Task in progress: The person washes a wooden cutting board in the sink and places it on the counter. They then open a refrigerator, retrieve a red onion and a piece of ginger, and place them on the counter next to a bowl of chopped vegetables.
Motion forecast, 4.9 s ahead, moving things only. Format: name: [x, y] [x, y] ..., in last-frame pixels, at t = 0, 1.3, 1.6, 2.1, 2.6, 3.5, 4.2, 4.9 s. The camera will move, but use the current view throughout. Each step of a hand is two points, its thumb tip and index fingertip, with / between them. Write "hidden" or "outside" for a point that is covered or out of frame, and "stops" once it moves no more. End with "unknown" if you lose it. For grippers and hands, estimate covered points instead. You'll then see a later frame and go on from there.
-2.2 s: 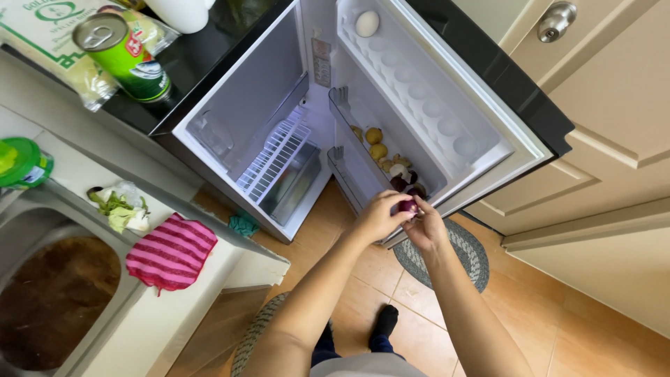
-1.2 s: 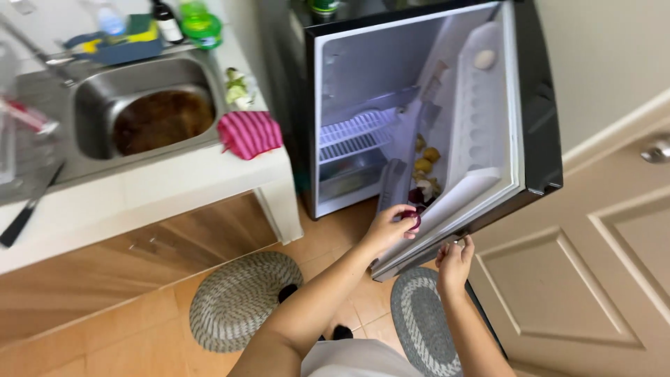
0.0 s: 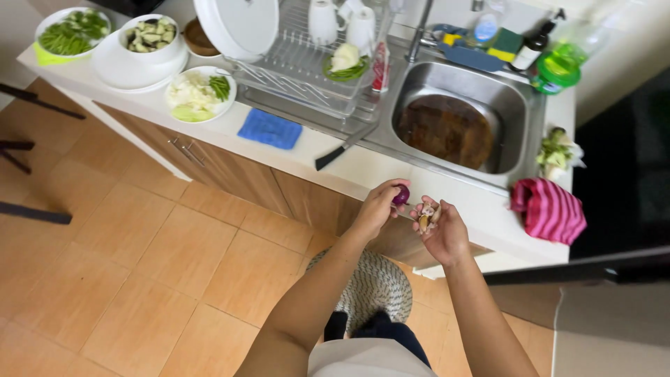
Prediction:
red onion: [400, 194] [387, 141] [387, 140] [392, 141] [400, 144] [416, 151] stops
ginger piece with garlic cloves: [425, 218] [396, 142] [397, 143] [405, 147] [406, 149] [436, 157] stops
left hand: [397, 190]/[408, 186] [386, 144]/[390, 132] [386, 144]/[390, 135] [390, 138]/[392, 136] [396, 141]/[403, 135] [485, 168]/[492, 162] outside outside
right hand: [444, 201]/[424, 200] [393, 154]/[395, 132] [402, 150]/[402, 141] [415, 149]/[415, 142] [412, 144]/[415, 146] [485, 180]/[486, 180] outside outside

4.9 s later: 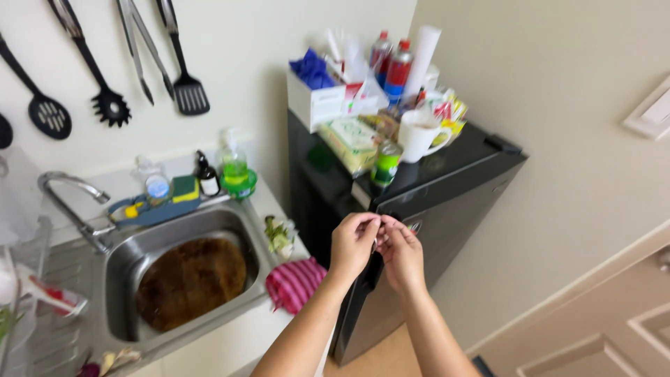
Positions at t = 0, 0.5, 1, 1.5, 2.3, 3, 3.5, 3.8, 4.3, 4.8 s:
green tin can: [386, 164] [377, 169] [312, 218] outside outside outside outside outside outside hidden
left hand: [377, 221]/[379, 219] [382, 183]/[373, 167] [309, 245]/[293, 228] outside outside outside outside outside [240, 287]/[236, 287] [253, 253]/[249, 255]
right hand: [392, 225]/[383, 219] [382, 191]/[391, 170] [304, 243]/[323, 210] outside outside outside outside [190, 366]/[196, 353] [254, 279]/[254, 275] [265, 244]/[268, 240]

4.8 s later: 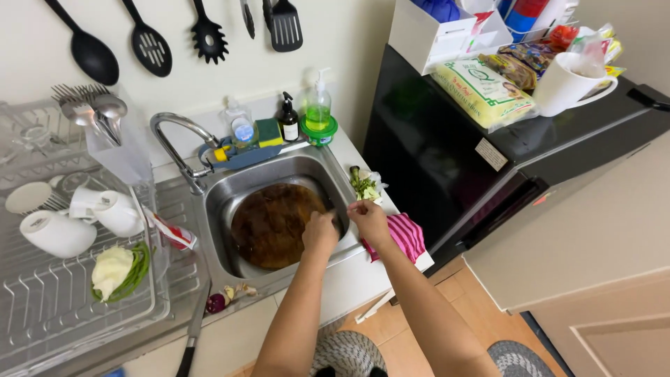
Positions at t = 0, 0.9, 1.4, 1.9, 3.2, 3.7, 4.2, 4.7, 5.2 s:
black refrigerator door: [560, 199] [560, 199] [560, 199] [525, 192] [589, 234] [612, 255] [623, 260] [636, 261] [644, 262]
left hand: [336, 221]/[331, 223] [378, 206]/[379, 204] [493, 224]/[496, 217] [491, 218]/[492, 209] [596, 317]/[599, 310] [553, 307]/[553, 301] [548, 308]/[548, 301] [553, 307]/[552, 300] [572, 311]/[570, 303]
right hand: [348, 213]/[351, 208] [399, 210]/[394, 205] [484, 216]/[483, 213] [464, 207]/[463, 200] [554, 323]/[537, 308] [563, 333]/[553, 321] [566, 336]/[568, 319] [587, 339]/[589, 327] [596, 341]/[598, 327]

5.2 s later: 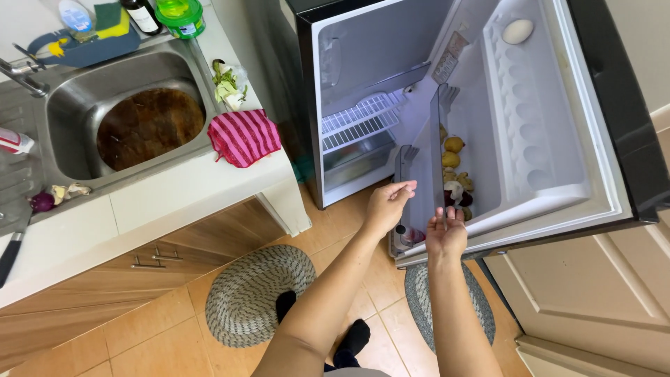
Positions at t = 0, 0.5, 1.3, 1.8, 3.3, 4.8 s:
black refrigerator door: [523, 141] [505, 136] stops
translucent freezer compartment flap: [375, 60] [375, 60] [375, 60] [375, 60] [412, 63] [367, 62]
left hand: [409, 188]/[414, 182] [399, 180]/[403, 174] [366, 134]/[368, 126] [370, 132]/[370, 124] [374, 130]/[375, 120] [356, 107]/[351, 88]
right hand: [450, 220]/[461, 208] [426, 178]/[423, 167] [384, 129]/[379, 121] [387, 123]/[383, 117] [377, 136]/[387, 120] [356, 111]/[353, 94]

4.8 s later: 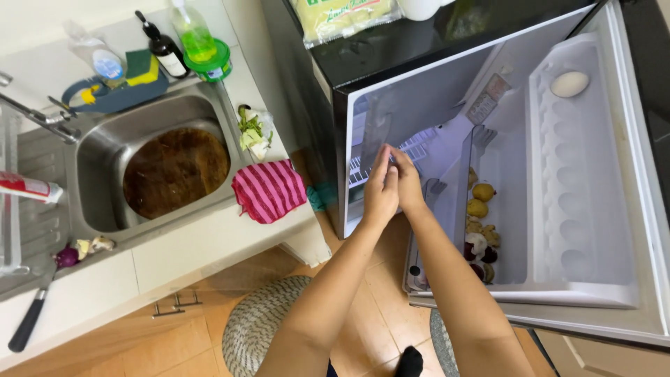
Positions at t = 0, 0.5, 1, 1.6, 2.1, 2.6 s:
black refrigerator door: [550, 188] [550, 188] [529, 171] [476, 177] [484, 175] [478, 161]
translucent freezer compartment flap: [408, 117] [409, 101] [416, 100] [414, 131] hidden hidden
left hand: [394, 167]/[389, 146] [376, 120]/[366, 109] [389, 116]/[371, 104] [405, 198]/[409, 184] [376, 202]/[375, 187] [367, 179]/[361, 155]
right hand: [391, 164]/[389, 146] [393, 145]/[391, 123] [419, 194]/[423, 170] [408, 276]/[402, 262] [385, 226]/[382, 213] [367, 183]/[366, 167]

